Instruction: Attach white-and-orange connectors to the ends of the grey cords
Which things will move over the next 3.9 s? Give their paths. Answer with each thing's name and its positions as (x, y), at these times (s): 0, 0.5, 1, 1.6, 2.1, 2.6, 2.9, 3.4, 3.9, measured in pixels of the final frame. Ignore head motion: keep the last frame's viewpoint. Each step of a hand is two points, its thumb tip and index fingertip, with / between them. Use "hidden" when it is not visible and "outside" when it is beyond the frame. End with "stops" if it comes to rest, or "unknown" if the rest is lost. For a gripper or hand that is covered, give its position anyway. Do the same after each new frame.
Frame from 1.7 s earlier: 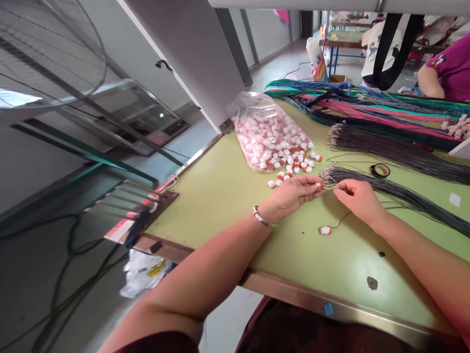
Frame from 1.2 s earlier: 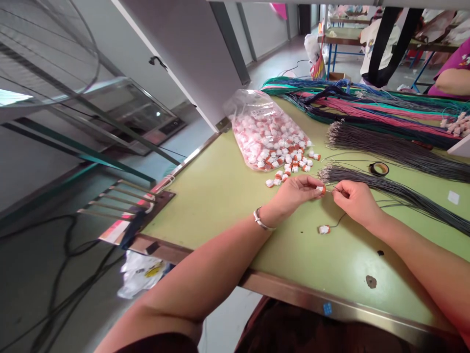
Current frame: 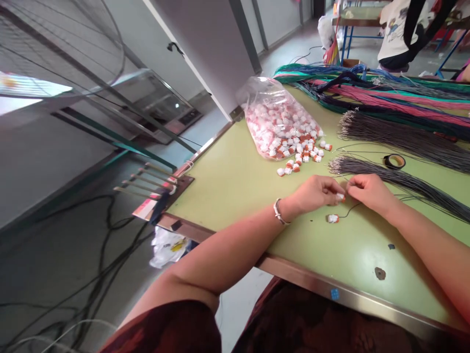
white-and-orange connector: (340, 197) (337, 223) stops
white-and-orange connector: (296, 167) (294, 168) (321, 174) (333, 181) (334, 185) stops
grey cord: (360, 193) (360, 212) stops
left hand: (347, 203)/(346, 200) (291, 169)/(300, 171) (323, 177)/(326, 174) (335, 180)/(336, 179) (336, 185)/(337, 184) (336, 186)/(338, 183) (336, 187)/(339, 183) (337, 187)/(340, 183) (339, 189)/(342, 185)
right hand: (349, 189)/(349, 195) (340, 185)/(338, 184) (348, 181)/(347, 183) (349, 182)/(348, 186) (345, 184)/(344, 189) (345, 185)/(346, 189) (347, 187)/(347, 188) stops

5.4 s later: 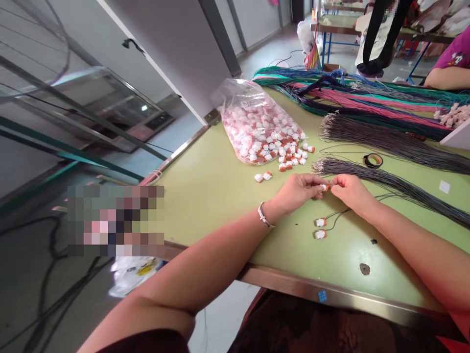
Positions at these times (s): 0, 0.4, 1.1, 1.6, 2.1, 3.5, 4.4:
white-and-orange connector: (324, 187) (318, 220) (315, 224) stops
white-and-orange connector: (267, 176) (267, 176) hidden hidden (315, 181) (323, 184) (326, 184)
grey cord: (339, 185) (353, 208) (341, 212) (341, 212) (341, 212) hidden hidden
left hand: (326, 189)/(330, 185) (323, 221)/(324, 223) (285, 186)/(283, 193) (281, 165)/(287, 159) (318, 175)/(319, 177) (329, 185)/(325, 183) (330, 188)/(329, 187)
right hand: (330, 189)/(331, 191) (342, 162)/(345, 159) (332, 185)/(332, 186) (328, 183)/(329, 184) (331, 180)/(334, 182) (333, 184)/(335, 188) (334, 187)/(336, 190)

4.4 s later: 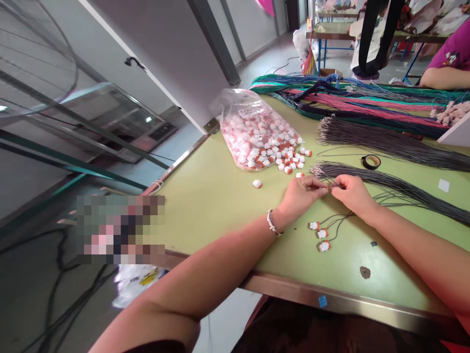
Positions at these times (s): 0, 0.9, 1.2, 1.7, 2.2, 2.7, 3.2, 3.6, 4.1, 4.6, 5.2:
white-and-orange connector: (324, 187) (325, 187) (327, 186) (325, 187) (325, 187) (326, 188) (317, 221) (324, 224) stops
white-and-orange connector: (300, 176) (300, 176) (300, 176) (300, 176) (300, 176) (300, 176) (300, 176) (300, 172) (306, 177) (319, 189) (313, 187)
grey cord: (339, 185) (340, 184) (340, 185) (339, 186) (339, 186) (339, 187) (350, 219) (349, 220) (349, 220) hidden hidden
grey cord: hidden hidden hidden hidden hidden hidden (330, 177) (336, 178) (338, 179) (333, 187) (336, 181)
left hand: (328, 191)/(327, 190) (324, 190)/(327, 190) (327, 191)/(325, 192) (325, 192)/(325, 193) (323, 191)/(324, 192) (325, 192)/(326, 193) (328, 224)/(333, 231) (301, 175)/(308, 178) (308, 177)/(310, 173) (321, 189)/(320, 187) (316, 183)/(316, 185)
right hand: (331, 190)/(334, 193) (332, 188)/(336, 192) (333, 189)/(336, 192) (332, 191)/(334, 194) (332, 190)/(335, 194) (330, 191)/(334, 195) (323, 180)/(323, 181) (328, 182)/(331, 185) (329, 182)/(333, 187) (328, 187)/(329, 193) (331, 189)/(334, 193)

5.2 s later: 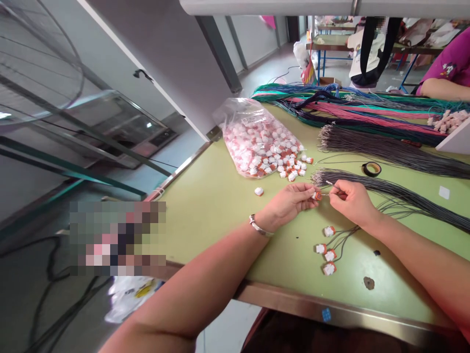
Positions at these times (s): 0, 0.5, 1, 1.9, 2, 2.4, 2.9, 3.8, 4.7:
white-and-orange connector: (316, 195) (318, 196) (322, 200) (322, 205) (321, 208) (312, 231) stops
white-and-orange connector: (258, 191) (258, 191) (258, 191) (258, 191) (258, 191) (261, 187) (315, 192) (315, 195) (320, 198)
grey cord: (338, 189) (335, 196) (333, 203) (334, 200) (344, 210) (340, 229) (340, 229) (340, 229) hidden
left hand: (319, 192)/(319, 193) (320, 195)/(320, 194) (328, 197)/(323, 198) (328, 198)/(324, 201) (329, 211)/(326, 212) (270, 190)/(264, 189) (321, 195)/(321, 190) (318, 192)/(319, 191) (323, 200)/(317, 195)
right hand: (334, 197)/(336, 201) (333, 198)/(336, 203) (329, 203)/(330, 207) (328, 202)/(330, 203) (330, 194)/(333, 197) (330, 191)/(331, 194) (331, 193)/(332, 196) (334, 194)/(336, 199) (333, 198)/(334, 203)

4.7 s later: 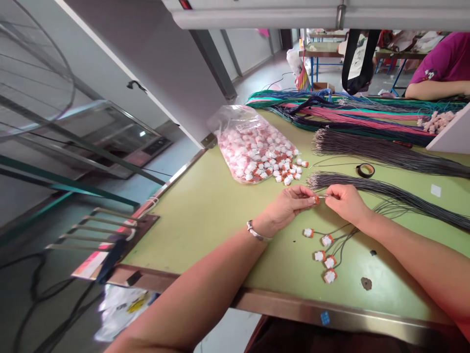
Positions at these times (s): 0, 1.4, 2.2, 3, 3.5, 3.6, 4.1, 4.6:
white-and-orange connector: (315, 200) (320, 202) (312, 224) stops
white-and-orange connector: (288, 179) (288, 179) (287, 178) (311, 195) (316, 196) stops
grey cord: (333, 197) (331, 199) (335, 215) (335, 215) (335, 215) hidden hidden hidden
left hand: (318, 202)/(312, 197) (325, 203)/(317, 201) (287, 185)/(292, 185) (313, 193)/(313, 193) (317, 197)/(317, 198) (319, 197)/(318, 199) (319, 192)/(313, 194) (322, 196)/(318, 195)

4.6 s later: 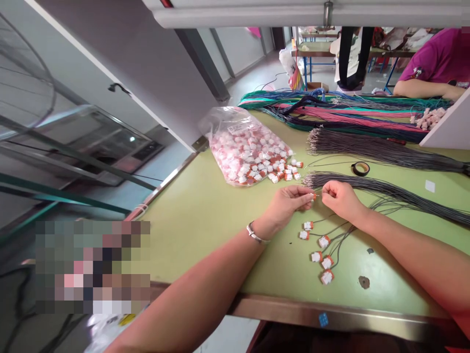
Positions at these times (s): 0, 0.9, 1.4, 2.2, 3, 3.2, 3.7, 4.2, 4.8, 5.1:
white-and-orange connector: (313, 196) (315, 199) (314, 225) (302, 228) stops
grey cord: (329, 193) (327, 197) (341, 224) (333, 220) stops
left hand: (317, 196)/(314, 195) (319, 196)/(315, 200) (320, 230)/(319, 228) (312, 200)/(310, 201) (305, 180)/(304, 183) (310, 205)/(306, 199) (306, 188)/(306, 195) (312, 191)/(314, 193) (285, 180)/(291, 182) (289, 179)/(295, 180)
right hand: (323, 197)/(325, 199) (320, 200)/(322, 201) (329, 187)/(328, 188) (318, 200)/(318, 193) (318, 190)/(317, 181) (323, 183)/(320, 178) (315, 199)/(313, 202) (322, 185)/(322, 188) (320, 184)/(326, 192) (321, 182)/(330, 189)

